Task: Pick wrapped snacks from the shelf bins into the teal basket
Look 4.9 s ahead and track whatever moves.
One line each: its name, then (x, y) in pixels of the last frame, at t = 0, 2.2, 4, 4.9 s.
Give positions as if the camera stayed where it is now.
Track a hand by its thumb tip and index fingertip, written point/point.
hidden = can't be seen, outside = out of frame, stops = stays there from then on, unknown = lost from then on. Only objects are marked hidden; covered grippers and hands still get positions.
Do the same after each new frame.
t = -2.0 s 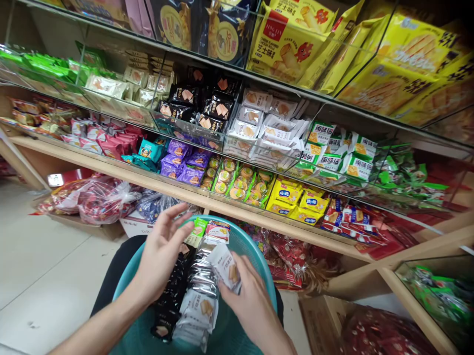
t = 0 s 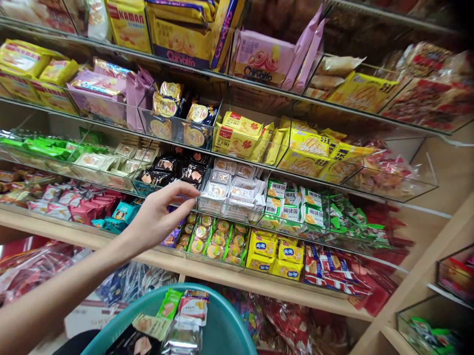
left hand: (195, 200)/(199, 197) (229, 225)/(228, 230) (248, 194)/(241, 192) (242, 182)/(245, 177)

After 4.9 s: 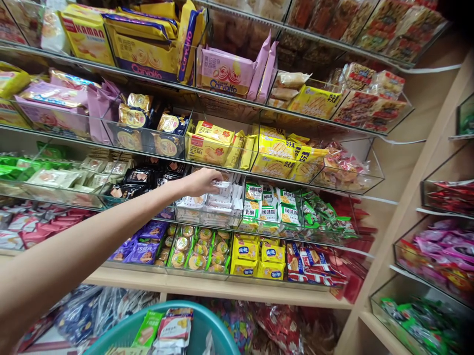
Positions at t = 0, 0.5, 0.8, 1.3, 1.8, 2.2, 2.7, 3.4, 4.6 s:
white wrapped cake packet: hidden hidden (191, 329) (187, 325) (178, 329) (176, 331) (177, 334) outside outside
white wrapped cake packet: (221, 183) (176, 258) (166, 324) (165, 327) (152, 330) (151, 333) (157, 341) outside outside
left hand: (218, 190)/(222, 185) (175, 262)/(177, 250) (169, 317)/(175, 302) (165, 321)/(166, 309) (154, 319)/(157, 318) (152, 321)/(152, 321) (152, 328)/(156, 314) outside/(165, 342) outside

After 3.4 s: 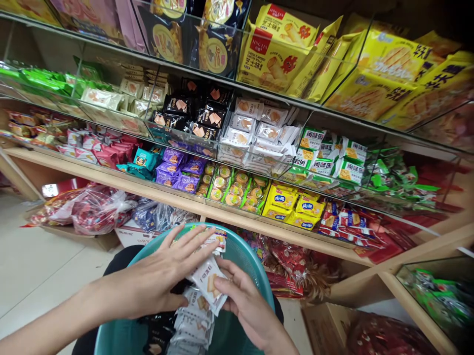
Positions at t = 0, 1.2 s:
left hand: (177, 292)/(217, 246) (203, 298)/(211, 285)
right hand: (216, 276)/(211, 262) (238, 278)/(226, 264)

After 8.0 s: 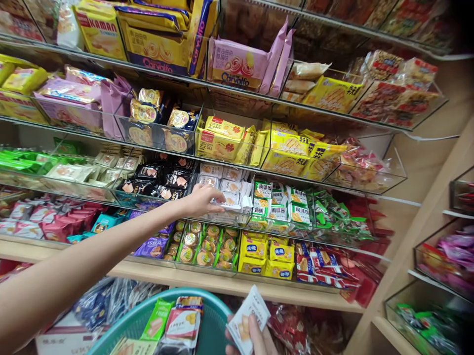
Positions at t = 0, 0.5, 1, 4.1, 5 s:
white wrapped cake packet: hidden hidden (226, 339) outside outside
white wrapped cake packet: (230, 198) (230, 198) (233, 186) (203, 352) outside
white wrapped cake packet: hidden hidden hidden (219, 199) outside
left hand: (224, 211)/(224, 204) (226, 204)/(225, 204) (229, 183)/(228, 184) (215, 207)/(213, 204) outside/(218, 340)

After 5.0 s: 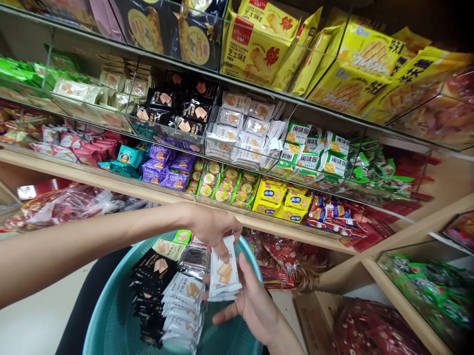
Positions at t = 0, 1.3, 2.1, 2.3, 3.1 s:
white wrapped cake packet: (224, 274) (192, 336) (193, 272) (200, 284) (194, 280)
white wrapped cake packet: (224, 271) (192, 335) (193, 270) (200, 282) (194, 278)
white wrapped cake packet: (224, 267) (191, 333) (192, 268) (199, 280) (193, 276)
left hand: (228, 265)/(235, 250) outside/(206, 318) (191, 294)/(191, 271) (190, 304)/(196, 279) (183, 299)/(191, 274)
right hand: (239, 255)/(213, 259) (191, 344)/(180, 299) (237, 300)/(219, 282) (228, 290)/(225, 279) (201, 309)/(218, 274)

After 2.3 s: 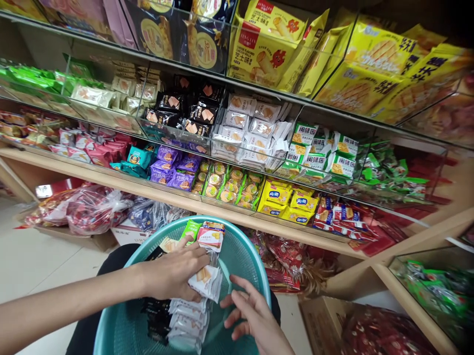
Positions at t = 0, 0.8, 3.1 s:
white wrapped cake packet: (205, 278) (199, 274) (192, 272)
left hand: (196, 301)/(202, 277) (189, 296)/(197, 272) (199, 244)/(205, 222)
right hand: (234, 289)/(230, 278) (207, 307)/(224, 273) (247, 271)/(258, 248)

